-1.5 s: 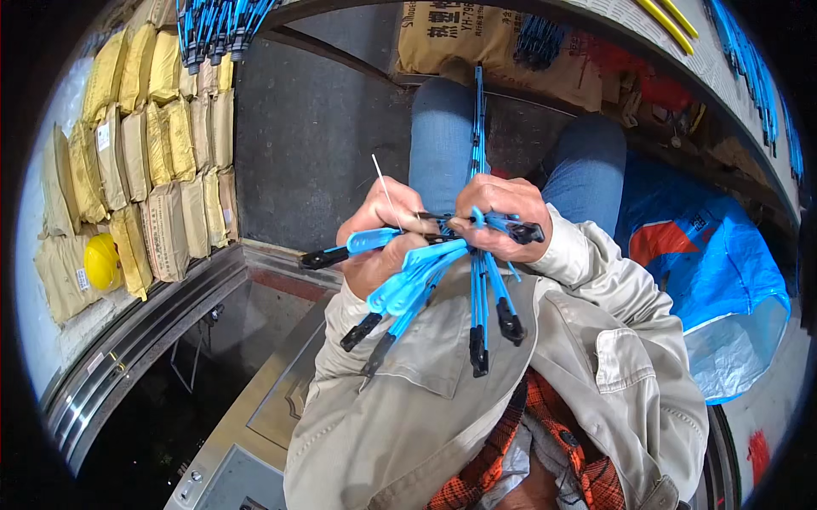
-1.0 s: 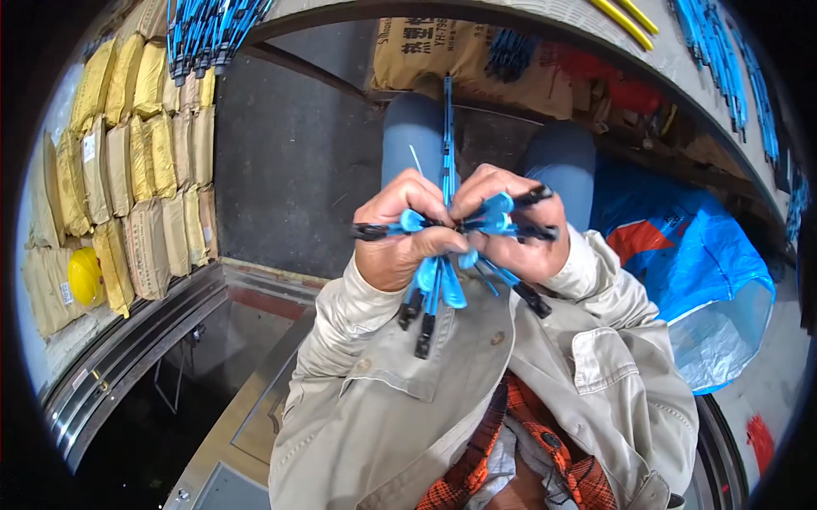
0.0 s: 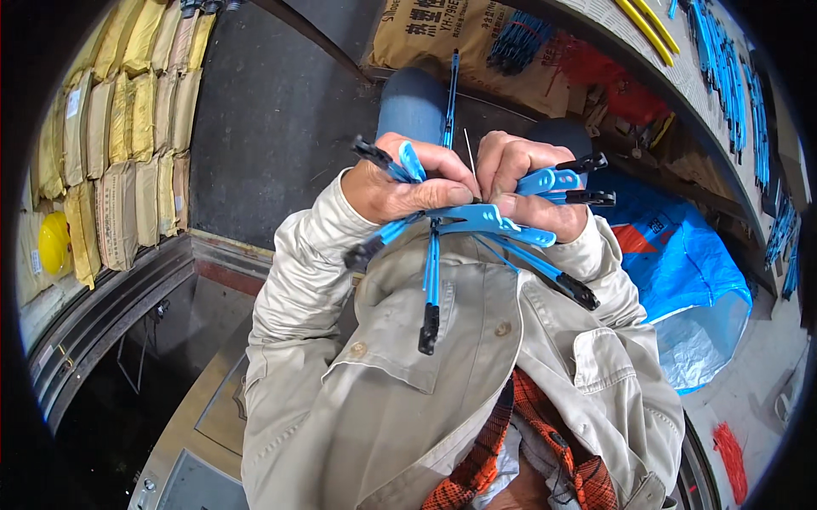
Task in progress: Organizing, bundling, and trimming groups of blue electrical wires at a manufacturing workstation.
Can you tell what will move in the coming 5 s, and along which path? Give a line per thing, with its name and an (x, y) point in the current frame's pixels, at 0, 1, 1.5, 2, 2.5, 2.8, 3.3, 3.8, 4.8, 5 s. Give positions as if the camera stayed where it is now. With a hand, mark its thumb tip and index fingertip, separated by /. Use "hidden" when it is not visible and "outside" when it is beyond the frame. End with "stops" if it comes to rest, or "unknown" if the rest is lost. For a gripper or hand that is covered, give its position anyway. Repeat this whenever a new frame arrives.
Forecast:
bundle of blue ribs with black tips: (470, 219) (450, 203) (447, 209) (383, 309) (414, 291) (415, 263) (436, 239) (449, 244) (434, 246) (436, 243)
left hand: (465, 201)/(466, 198) (452, 219)/(452, 182) (407, 227)/(428, 179) (341, 338)/(368, 321) (422, 305)/(444, 284) (418, 279)/(436, 252) (448, 258)/(458, 224) (464, 260)/(460, 225) (438, 295)/(414, 259) (443, 298)/(421, 259)
right hand: (498, 212)/(509, 209) (458, 212)/(497, 190) (520, 220)/(484, 162) (483, 102)/(468, 105) (469, 176)/(469, 155) (442, 213)/(438, 195) (497, 182)/(499, 139) (466, 246)/(473, 208) (457, 256)/(450, 232) (455, 255)/(450, 227)

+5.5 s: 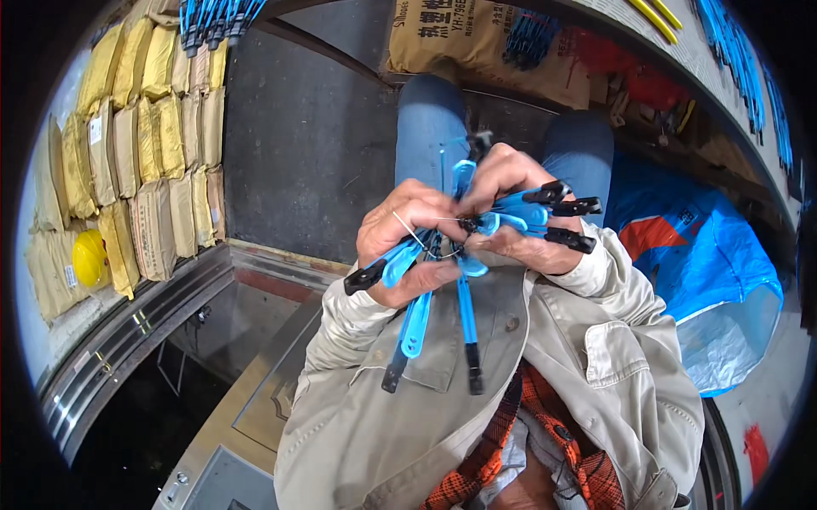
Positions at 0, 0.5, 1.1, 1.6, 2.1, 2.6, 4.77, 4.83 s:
bundle of blue ribs with black tips: (460, 245) (446, 223) (433, 224) (433, 202) (447, 206) (455, 222) (437, 160) (425, 181)
left hand: (466, 272)/(457, 239) (433, 247)/(443, 230) (408, 214)/(421, 212) (428, 221)/(427, 192) (422, 209)/(445, 203) (444, 240)/(455, 213) (418, 195)/(426, 159) (421, 200)/(426, 162)
right hand: (470, 256)/(465, 214) (494, 269)/(422, 157) (472, 242)/(439, 219) (464, 184)/(454, 154) (487, 209)/(476, 186) (480, 224)/(474, 205) unknown

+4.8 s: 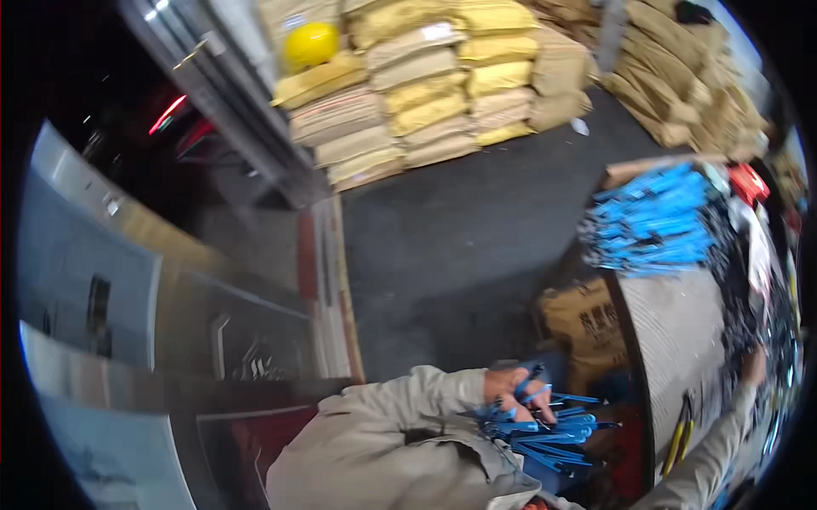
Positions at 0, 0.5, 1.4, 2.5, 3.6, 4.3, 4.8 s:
bundle of blue ribs with black tips: (536, 423) (533, 449) (509, 464) (524, 468) stops
left hand: (523, 427)/(547, 418) (512, 446)/(536, 436) (499, 460)/(524, 452) (513, 470)/(532, 455) (515, 467)/(524, 453) (512, 467)/(516, 452) (512, 466)/(536, 447)
right hand: (749, 348)/(750, 339) (716, 384)/(722, 368) (568, 476)/(572, 449) (533, 479)/(540, 471) (547, 465)/(548, 463) (541, 462)/(544, 460) (523, 474)/(549, 455)

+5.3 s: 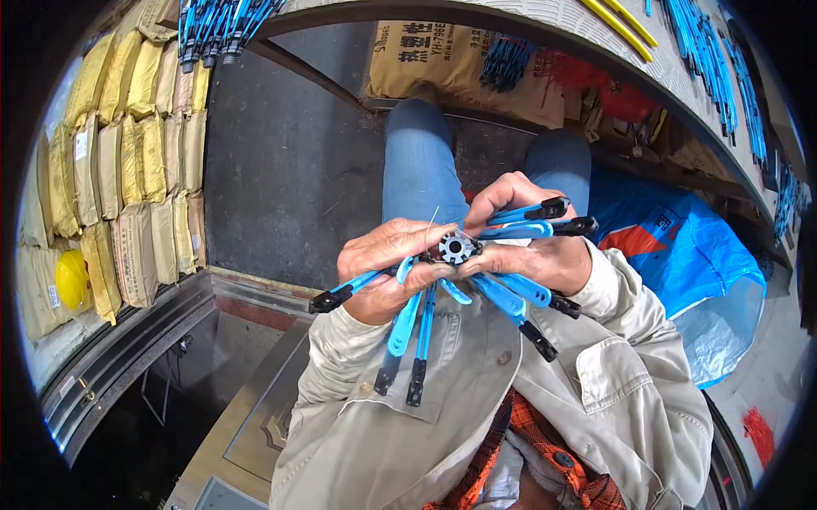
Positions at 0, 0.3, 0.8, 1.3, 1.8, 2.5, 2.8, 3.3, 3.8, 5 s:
bundle of blue ribs with black tips: (457, 265) (461, 271) (465, 285) (464, 289) (461, 288) (451, 217) (422, 183) (446, 194) (444, 200) (427, 261)
gray notched plastic hub: (456, 247) (461, 252) (470, 273) (469, 281) (466, 276) (467, 208) (432, 178) (451, 197) (462, 204) (426, 263)
left hand: (454, 278)/(450, 231) (456, 283)/(451, 241) (446, 299)/(443, 266) (448, 293)/(444, 270) (443, 282)/(440, 267) (353, 186)/(353, 157) (425, 243)/(396, 183) (447, 228)/(434, 176) (473, 235)/(444, 184) (470, 274)/(447, 239)
right hand: (467, 275)/(466, 224) (472, 281)/(470, 240) (483, 287)/(476, 261) (483, 297)/(476, 269) (483, 295)/(476, 265) (473, 235)/(461, 205) (449, 198)/(443, 170) (457, 222)/(460, 186) (461, 235)/(466, 190) (450, 269)/(462, 259)

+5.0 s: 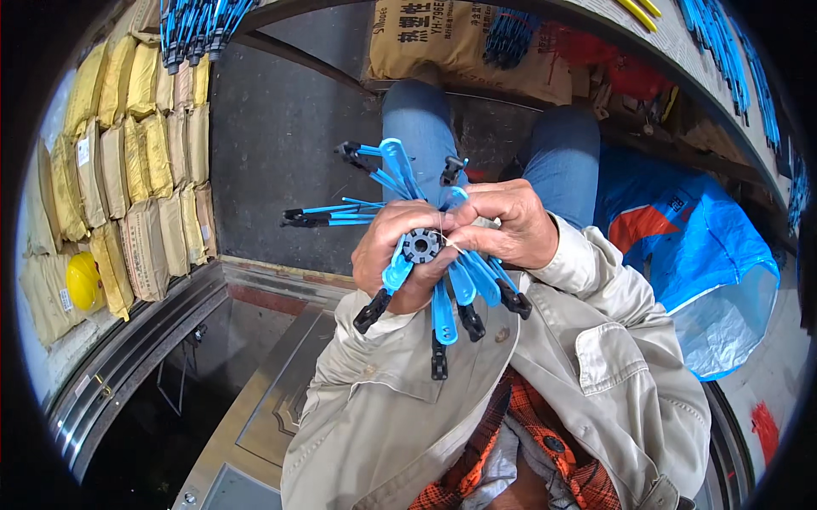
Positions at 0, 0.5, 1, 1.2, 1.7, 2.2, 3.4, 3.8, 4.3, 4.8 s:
bundle of blue ribs with black tips: (421, 242) (423, 209) (444, 200) (425, 196) (431, 207) (430, 213) (448, 241) (439, 224) (442, 234) (443, 223)
gray notched plastic hub: (421, 245) (420, 219) (440, 209) (417, 205) (426, 214) (423, 221) (445, 245) (429, 232) (437, 240) (437, 228)
yellow-handled cutting pliers: (638, 11) (638, 11) outside outside (534, 149) (514, 180) (529, 261) (523, 245) (533, 256) (520, 205)
left hand: (467, 256)/(440, 219) (458, 225)/(440, 195) (472, 218)/(468, 185) (467, 214)/(457, 183) (481, 244)/(457, 201) (485, 250)/(453, 216) (482, 293)/(490, 221) (468, 297)/(477, 211) (472, 288)/(489, 215) (493, 265)/(477, 197)
right hand: (447, 250)/(460, 239) (511, 143)/(513, 138) outside (645, 33)/(628, 26) (556, 108)/(538, 85) (535, 139)/(535, 131) (593, 290)/(556, 269) (571, 267)/(541, 227) (573, 275)/(538, 239) (559, 213)/(540, 184)

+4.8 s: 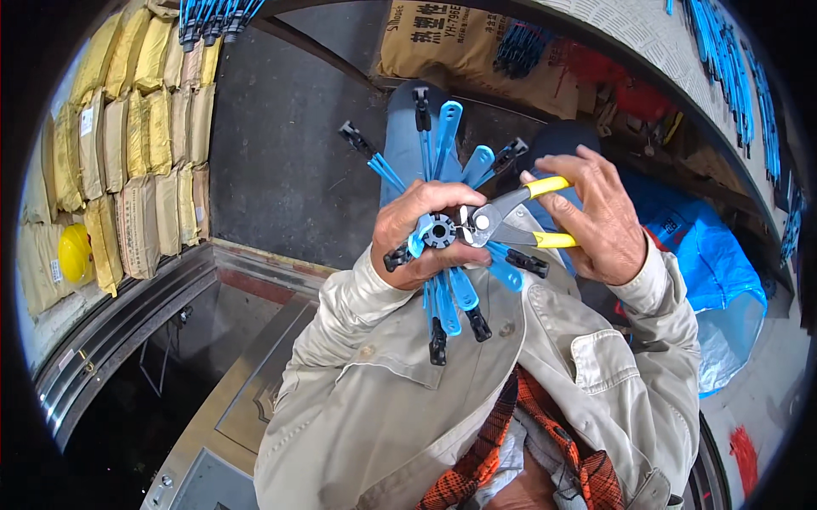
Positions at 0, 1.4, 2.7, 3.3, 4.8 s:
bundle of blue ribs with black tips: (444, 227) (454, 227) (388, 109) hidden hidden
gray notched plastic hub: (438, 231) (447, 233) (390, 109) hidden hidden
yellow-handled cutting pliers: (521, 217) (556, 222) (665, 25) (677, 41) (677, 41)
left hand: (488, 271)/(479, 205) (479, 288)/(481, 224) (412, 136)/(386, 97) unknown
right hand: (555, 227)/(540, 198) (596, 250)/(593, 221) (640, 60)/(658, 25) outside (754, 103)/(764, 107)

